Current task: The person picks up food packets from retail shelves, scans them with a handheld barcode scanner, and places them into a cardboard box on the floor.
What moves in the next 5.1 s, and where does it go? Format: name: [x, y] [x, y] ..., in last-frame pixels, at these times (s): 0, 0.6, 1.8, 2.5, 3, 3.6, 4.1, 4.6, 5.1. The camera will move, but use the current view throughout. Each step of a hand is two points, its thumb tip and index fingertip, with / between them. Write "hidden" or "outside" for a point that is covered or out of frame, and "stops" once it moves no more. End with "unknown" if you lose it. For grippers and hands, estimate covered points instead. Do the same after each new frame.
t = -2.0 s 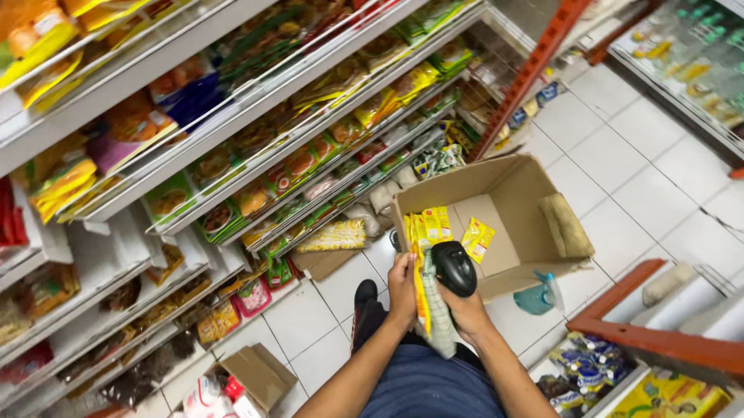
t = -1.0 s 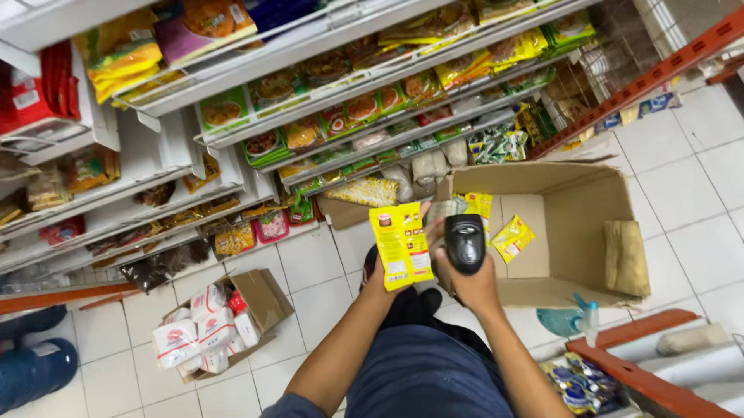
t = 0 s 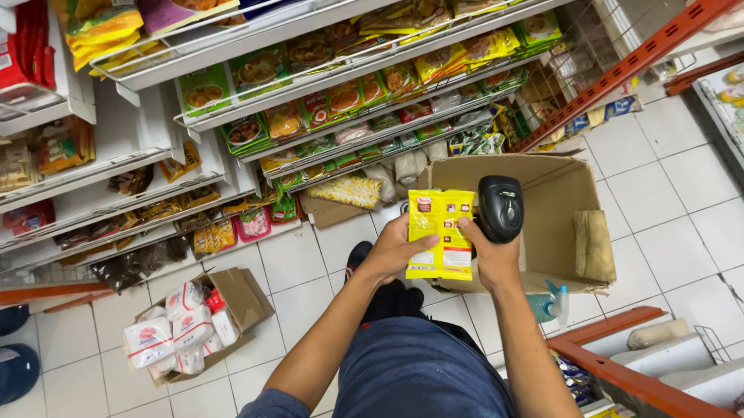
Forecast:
black barcode scanner: [500, 208] [437, 271] [394, 137] [308, 64] outside outside outside [413, 78] [497, 258]
yellow Sasa packet with dark red label: [441, 233] [411, 197] [334, 139] [199, 42] outside outside outside outside hidden
left hand: [436, 239]/[437, 218] [404, 205]/[407, 187] [293, 167]/[275, 135] [155, 58]/[159, 53] outside outside outside [289, 57]/[287, 37] [444, 232]/[447, 228]
right hand: [461, 223]/[476, 206] [422, 292]/[427, 272] [356, 171]/[359, 135] [261, 104]/[269, 61] outside outside outside [366, 70]/[381, 53] [475, 247]/[477, 248]

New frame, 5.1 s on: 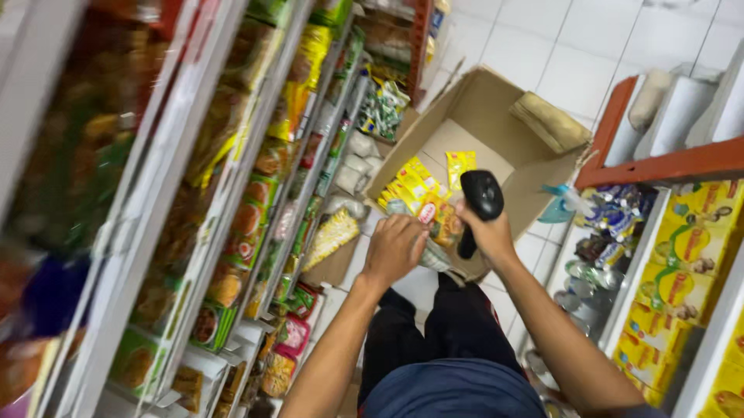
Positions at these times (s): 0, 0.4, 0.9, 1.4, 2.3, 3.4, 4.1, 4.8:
black barcode scanner: [481, 195] [441, 180] [416, 200] [419, 187] [539, 98] [508, 145] [463, 195] [479, 168]
yellow Sasa packet with green label: [438, 218] [438, 218] [435, 212] [432, 205] [482, 148] [442, 174] [432, 203] [428, 210]
left hand: [426, 235]/[425, 230] [429, 200]/[416, 206] [425, 185]/[416, 189] [423, 180]/[414, 188] [451, 152]/[453, 144] [446, 192]/[415, 167] [409, 207]/[410, 193] [419, 228]/[425, 212]
right hand: [458, 207]/[460, 203] [439, 199]/[443, 193] [418, 215]/[411, 207] [430, 200]/[426, 194] [547, 118]/[511, 124] [485, 188]/[489, 164] [448, 227]/[446, 203] [457, 199]/[459, 184]

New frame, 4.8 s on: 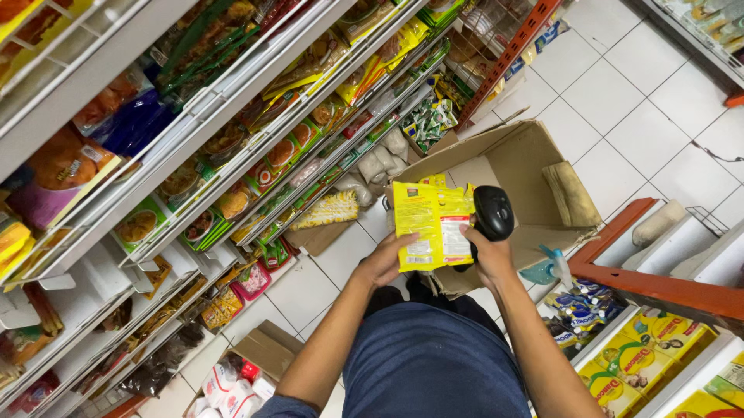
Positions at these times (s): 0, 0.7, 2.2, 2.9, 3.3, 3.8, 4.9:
black barcode scanner: [493, 212] [465, 224] [469, 212] [446, 223] [418, 230] [419, 220] [503, 208]
green-and-white checked cloth: [413, 262] [413, 262] [413, 262] [413, 262] [405, 261] [383, 261] [445, 232]
yellow Sasa packet with green label: [432, 225] [411, 212] [403, 221] [380, 214] [361, 229] [384, 190] [365, 241]
left hand: [417, 237]/[428, 228] [420, 221]/[411, 204] [398, 220]/[401, 212] [365, 210]/[368, 201] [323, 226]/[344, 216] [368, 218]/[388, 199] [313, 209]/[330, 210]
right hand: [462, 230]/[469, 218] [437, 239]/[443, 234] [443, 227]/[455, 219] [426, 243]/[430, 232] [408, 250]/[417, 233] [395, 242]/[407, 219] [470, 231]/[472, 205]

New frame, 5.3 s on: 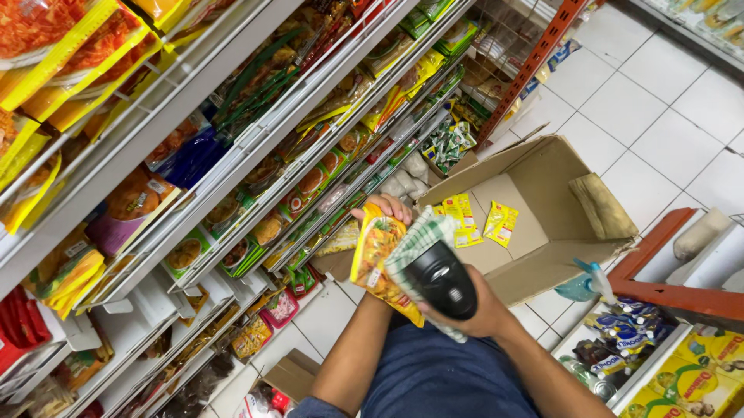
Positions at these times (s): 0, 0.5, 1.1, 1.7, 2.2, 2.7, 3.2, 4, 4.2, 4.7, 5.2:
black barcode scanner: [442, 280] [439, 277] [488, 226] [451, 235] [428, 252] [459, 193] [468, 206] [572, 112] [587, 66] outside outside
green-and-white checked cloth: [416, 242] [416, 257] [452, 264] [424, 254] [420, 240] stops
yellow Sasa packet with green label: [381, 261] [360, 270] [393, 291] [377, 296] [358, 289] [349, 258] [353, 262] [456, 94] [462, 61] outside outside
left hand: [353, 209]/[388, 215] [314, 223]/[350, 230] [382, 239]/[403, 257] [346, 251]/[371, 259] [318, 276]/[356, 259] [329, 265]/[328, 221] [350, 237]/[357, 221] [413, 91]/[389, 70] [415, 86]/[393, 36] outside outside
right hand: [425, 307]/[423, 277] [435, 301]/[433, 272] [468, 249]/[469, 230] [444, 250]/[451, 237] [424, 263]/[418, 264] [414, 232]/[426, 206] [414, 224]/[430, 193] [515, 133]/[529, 108] [525, 87]/[546, 60] outside outside

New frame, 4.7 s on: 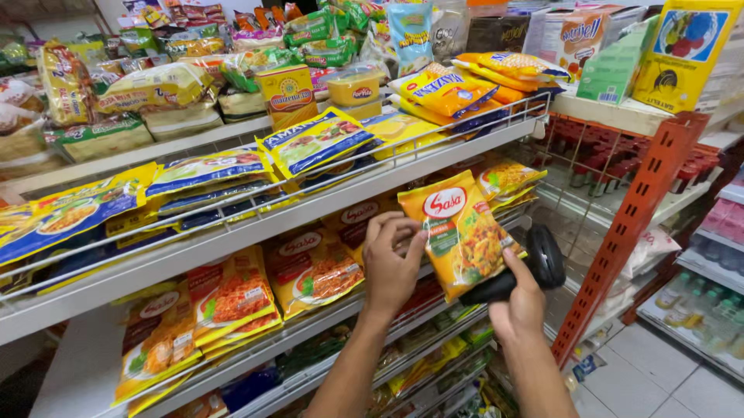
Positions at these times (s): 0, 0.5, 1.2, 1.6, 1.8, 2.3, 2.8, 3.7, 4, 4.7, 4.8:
black barcode scanner: [544, 257] [502, 230] [498, 217] [468, 220] [472, 229] [553, 301] outside outside outside outside outside
yellow Sasa packet with green label: [458, 232] [445, 210] [439, 203] [439, 203] [439, 203] [439, 203] hidden hidden hidden hidden hidden
left hand: [425, 231]/[416, 222] [416, 258]/[429, 225] [427, 254]/[445, 238] [420, 250]/[431, 234] [421, 246]/[433, 234] [501, 321]/[508, 298] outside outside outside outside outside
right hand: [506, 252]/[507, 239] [464, 236]/[484, 222] [471, 220]/[487, 216] [457, 234]/[466, 222] [460, 240]/[471, 223] [516, 302]/[519, 290] outside outside outside outside outside

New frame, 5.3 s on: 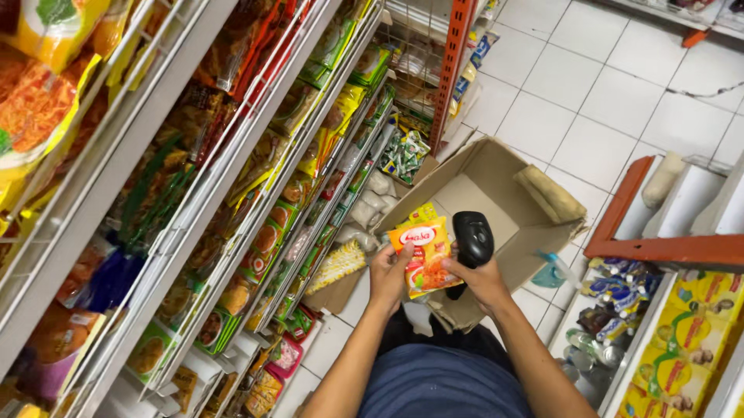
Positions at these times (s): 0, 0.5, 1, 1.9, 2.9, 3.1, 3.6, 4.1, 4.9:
black barcode scanner: [473, 237] [461, 251] [482, 244] [449, 247] [409, 264] [376, 273] [388, 295] [415, 295] [393, 259]
green-and-white checked cloth: [389, 239] [389, 239] [389, 239] [389, 239] [384, 285] [366, 297] [371, 314] [391, 329] [381, 278]
small yellow-orange Sasa packet: [424, 255] [406, 253] [416, 251] [417, 234] [361, 272] [358, 272] [339, 273] [371, 303] [340, 296]
left hand: [410, 245]/[417, 240] [376, 249]/[388, 247] [389, 251]/[392, 241] [382, 256]/[387, 248] [334, 283]/[347, 266] [337, 287]/[342, 260] [294, 286]/[317, 265] [331, 293]/[362, 290] [301, 301]/[324, 291]
right hand: [443, 264]/[453, 247] [429, 278]/[441, 261] [450, 261]/[459, 251] [419, 265]/[428, 246] [384, 293]/[390, 272] [355, 299]/[364, 289] [371, 318]/[382, 300] [399, 307]/[395, 296] [405, 280]/[403, 260]

